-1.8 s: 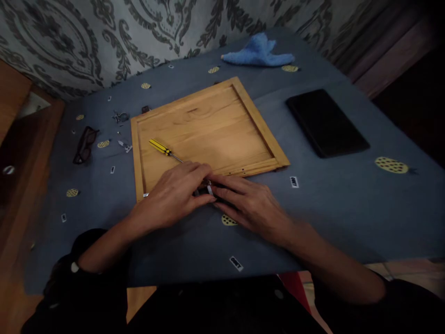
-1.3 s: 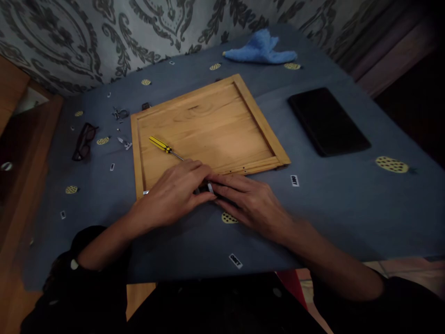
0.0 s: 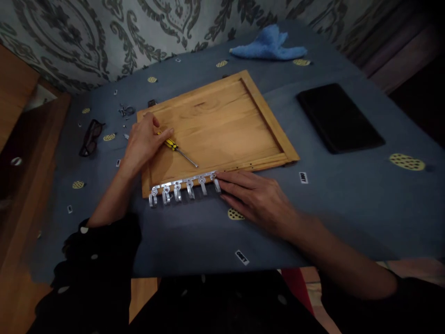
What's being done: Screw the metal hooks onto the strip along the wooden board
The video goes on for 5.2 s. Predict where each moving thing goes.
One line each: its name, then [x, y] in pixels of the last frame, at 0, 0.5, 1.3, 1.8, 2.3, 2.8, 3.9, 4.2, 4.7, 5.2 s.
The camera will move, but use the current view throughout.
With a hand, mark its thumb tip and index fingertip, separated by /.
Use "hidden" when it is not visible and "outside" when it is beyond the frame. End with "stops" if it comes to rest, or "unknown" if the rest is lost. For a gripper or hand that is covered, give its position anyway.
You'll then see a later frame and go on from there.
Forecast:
yellow and black screwdriver: [174, 147] [173, 148] [197, 146] [199, 150] [198, 149] [199, 152] [207, 154] stops
left hand: [173, 132]/[161, 128] [175, 132]/[167, 132] [210, 130]/[203, 120] [204, 137]/[206, 118] [203, 139]/[204, 117] [203, 143]/[205, 120] [212, 155]/[228, 128] [220, 156]/[226, 133] [221, 156]/[225, 133] [219, 156]/[228, 130]

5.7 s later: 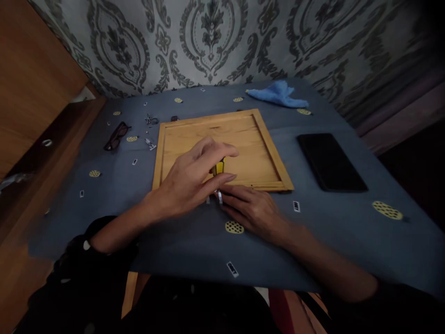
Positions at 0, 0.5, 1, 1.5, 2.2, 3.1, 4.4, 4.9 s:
yellow and black screwdriver: [218, 170] [228, 168] [226, 165] [228, 167] [224, 168] stops

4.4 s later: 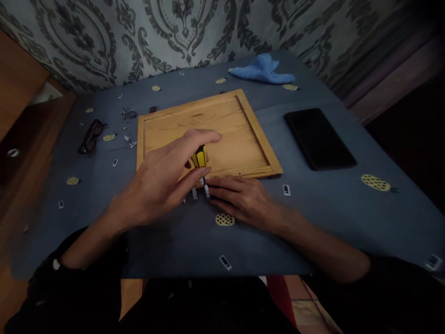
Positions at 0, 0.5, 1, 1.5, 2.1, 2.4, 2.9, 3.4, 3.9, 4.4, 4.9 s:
yellow and black screwdriver: [201, 161] [200, 160] [195, 156] [198, 158] [198, 161] [203, 166] [201, 163] [216, 169] [215, 165] [200, 160] [200, 163]
left hand: [205, 167]/[221, 138] [203, 166]/[219, 138] [198, 161]/[212, 132] [199, 164]/[215, 137] [205, 169]/[218, 136] [211, 171]/[221, 150] [210, 166]/[220, 149] [224, 174]/[234, 161] [212, 200]/[203, 171] [212, 202]/[204, 180] [210, 180]/[206, 150]
right hand: [212, 198]/[205, 193] [212, 198]/[205, 194] [212, 197]/[205, 194] [212, 197]/[206, 193] [213, 198]/[206, 194] [213, 198]/[206, 193] [215, 201]/[208, 196] [204, 183]/[192, 137] [201, 178]/[194, 165] [190, 179]/[189, 167] [187, 179]/[204, 180]

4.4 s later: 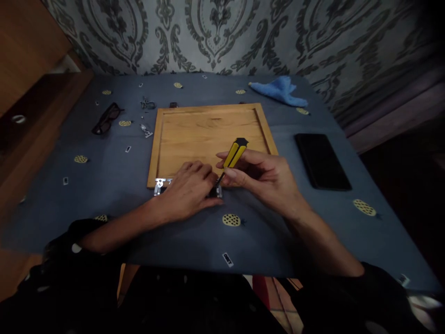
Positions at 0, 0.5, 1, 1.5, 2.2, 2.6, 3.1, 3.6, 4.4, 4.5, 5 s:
yellow and black screwdriver: [232, 160] [232, 162] [235, 166] [228, 157] [232, 158] [241, 160] [239, 165] [231, 163] [224, 159] stops
left hand: [221, 202]/[215, 181] [245, 179]/[244, 151] [253, 175]/[249, 169] [240, 164]/[244, 145] [236, 162]/[245, 140] [244, 163]/[257, 150] [242, 167]/[253, 149] [235, 167]/[241, 145] [229, 167]/[240, 144] [228, 166]/[239, 142] [231, 166]/[236, 147]
right hand: [222, 175]/[215, 165] [217, 174]/[227, 179] [220, 201]/[219, 172] [219, 197]/[218, 170] [220, 197]/[220, 167] [220, 196]/[220, 166] [220, 197]/[219, 167] [220, 196]/[220, 167] [223, 202]/[217, 193] [223, 201]/[216, 192] [223, 198]/[214, 191]

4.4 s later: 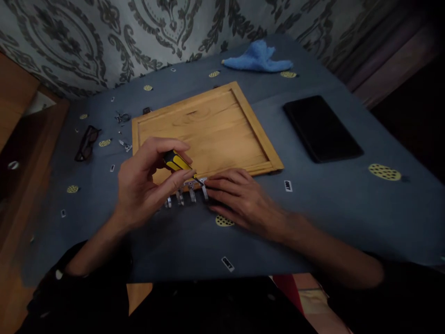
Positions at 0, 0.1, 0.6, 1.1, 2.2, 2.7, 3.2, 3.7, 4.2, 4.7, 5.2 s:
yellow and black screwdriver: [183, 167] [181, 165] [183, 166] [183, 166] [188, 164] [192, 164] [192, 165] [186, 165] [186, 167] [182, 169] [187, 164]
left hand: [194, 172]/[191, 148] [193, 172]/[188, 147] [195, 171]/[189, 152] [199, 170]/[196, 152] [196, 168]/[201, 150] [196, 167]/[205, 144] [200, 170]/[205, 147] [194, 158]/[202, 144] [223, 126]/[210, 152] [192, 114]/[195, 151] [201, 119]/[200, 154]

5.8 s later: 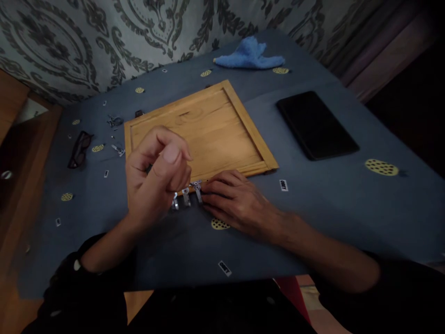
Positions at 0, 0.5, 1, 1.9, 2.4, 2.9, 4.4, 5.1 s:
yellow and black screwdriver: [174, 174] [175, 176] [175, 180] [177, 179] [180, 184] stops
left hand: [183, 135]/[192, 167] [178, 133]/[195, 172] [202, 152]/[208, 153] [171, 120]/[192, 139] [190, 148]/[214, 172] [215, 167]/[225, 184] [203, 152]/[222, 190] [196, 137]/[209, 161]

